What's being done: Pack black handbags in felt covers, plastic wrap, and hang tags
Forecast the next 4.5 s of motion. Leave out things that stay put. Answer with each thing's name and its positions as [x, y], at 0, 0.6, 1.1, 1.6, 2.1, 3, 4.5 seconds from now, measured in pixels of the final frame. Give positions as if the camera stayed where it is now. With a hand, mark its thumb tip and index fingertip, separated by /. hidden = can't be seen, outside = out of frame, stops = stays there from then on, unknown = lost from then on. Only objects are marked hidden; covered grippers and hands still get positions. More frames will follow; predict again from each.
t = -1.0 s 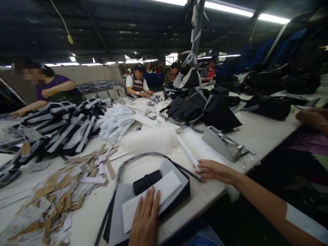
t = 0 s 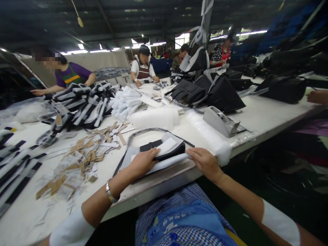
black handbag with grey felt cover and white pad: [154, 154] [154, 154] [154, 154] [153, 153] [150, 155] [147, 154] [154, 152]
translucent plastic wrap strip: hidden hidden hidden hidden hidden [206, 130] [182, 176]
left hand: [156, 154]/[160, 145] [157, 158]/[161, 147] [164, 158]/[166, 148] [160, 156]/[168, 147] [158, 158]/[165, 148] [156, 156]/[161, 145] [155, 154]/[160, 145]
right hand: [191, 152]/[185, 147] [179, 152]/[175, 144] [178, 149]/[168, 147] [186, 153]/[186, 144] [180, 142]/[175, 144] [204, 131]/[202, 132] [177, 138]/[177, 139]

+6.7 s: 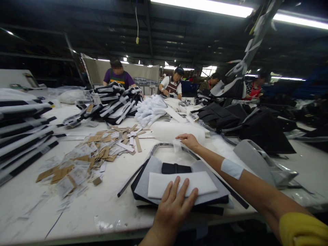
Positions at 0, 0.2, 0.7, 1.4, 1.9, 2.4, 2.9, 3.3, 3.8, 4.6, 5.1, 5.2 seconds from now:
translucent plastic wrap strip: [177, 146] [179, 150] [176, 148] [179, 151] [191, 167] [198, 180] [199, 181] [202, 182] [202, 184] [202, 184] [198, 181] [198, 180]
right hand: [179, 135]/[176, 134] [181, 141]/[176, 140] [177, 139]/[173, 137] [178, 139]/[177, 139] [197, 160]/[194, 159] [208, 178]/[202, 177] [213, 195]/[205, 189] [213, 197]/[205, 190] [217, 208]/[211, 194] [225, 228]/[211, 218] [239, 235]/[221, 220] [245, 235]/[228, 219]

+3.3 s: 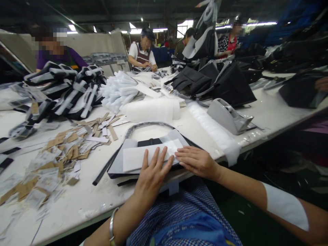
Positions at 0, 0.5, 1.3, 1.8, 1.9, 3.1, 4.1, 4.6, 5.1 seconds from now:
right hand: [183, 158]/[175, 155] [187, 165]/[180, 156] [193, 176]/[183, 174] [204, 177]/[191, 172] [208, 176]/[196, 169] [185, 152]/[175, 148] [181, 153]/[176, 152] [184, 159]/[178, 158] [198, 178]/[186, 174]

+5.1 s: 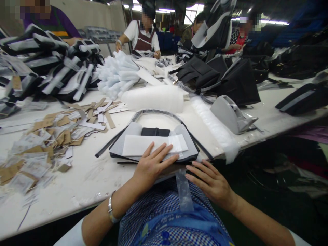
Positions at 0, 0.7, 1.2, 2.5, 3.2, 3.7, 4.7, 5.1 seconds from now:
translucent plastic wrap strip: [176, 143] [183, 192] [180, 156] [180, 144] [179, 145] [179, 145] stops
piece of clear tape: hidden hidden hidden hidden [235, 108] [234, 117] [231, 149] [179, 143]
left hand: [169, 159]/[177, 151] [169, 158]/[178, 151] [170, 159]/[174, 153] [168, 153]/[179, 144] [161, 152]/[178, 145] [163, 153]/[178, 145] [165, 152]/[179, 145] [170, 152]/[179, 144]
right hand: [197, 173]/[186, 169] [190, 189]/[179, 187] [183, 148]/[175, 146] [184, 127]/[183, 123] [235, 99]/[238, 105] unknown

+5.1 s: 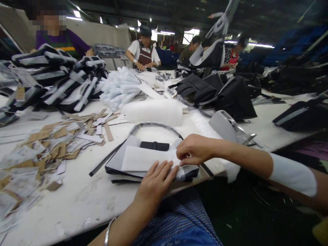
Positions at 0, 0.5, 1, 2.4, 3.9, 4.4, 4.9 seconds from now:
black handbag with grey felt cover and white pad: [152, 161] [151, 161] [151, 160] [153, 160] [150, 162] [155, 158] [160, 154]
translucent plastic wrap strip: [177, 166] [178, 167] [178, 168] [177, 162] [178, 162] [179, 149] [181, 148]
left hand: [169, 171]/[178, 162] [168, 171]/[178, 159] [171, 173]/[178, 163] [172, 174]/[179, 163] [170, 172]/[178, 163] [165, 170]/[175, 160] [151, 171]/[155, 156]
right hand: [183, 158]/[186, 157] [177, 156]/[176, 154] [174, 158]/[174, 151] [171, 151]/[165, 140] [180, 162]/[173, 152] [191, 158]/[179, 151] [192, 156]/[181, 149]

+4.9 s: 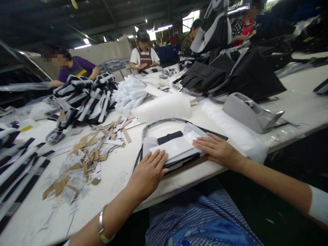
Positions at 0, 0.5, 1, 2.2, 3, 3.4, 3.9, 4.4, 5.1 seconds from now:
black handbag with grey felt cover and white pad: [173, 148] [176, 147] [170, 148] [164, 144] [163, 139] [162, 136] [166, 143] [167, 160] [168, 162]
translucent plastic wrap strip: [194, 140] [195, 141] [191, 139] [183, 132] [177, 124] [176, 123] [184, 130] hidden hidden
translucent plastic wrap strip: hidden hidden hidden [218, 122] [205, 160] [200, 183] [183, 193] [151, 138] [149, 141]
left hand: [166, 163]/[168, 150] [162, 165]/[167, 153] [160, 165]/[165, 152] [153, 161]/[156, 148] [150, 157]/[148, 142] [148, 158]/[147, 142] [154, 160]/[158, 146] [165, 174]/[172, 162] [166, 178]/[174, 165]
right hand: [206, 146]/[193, 140] [198, 168]/[192, 163] [190, 165]/[188, 156] [213, 132]/[205, 127] [201, 151]/[195, 144] [181, 173]/[170, 158] [173, 169]/[167, 168] [151, 131]/[154, 128] [145, 123]/[150, 123]

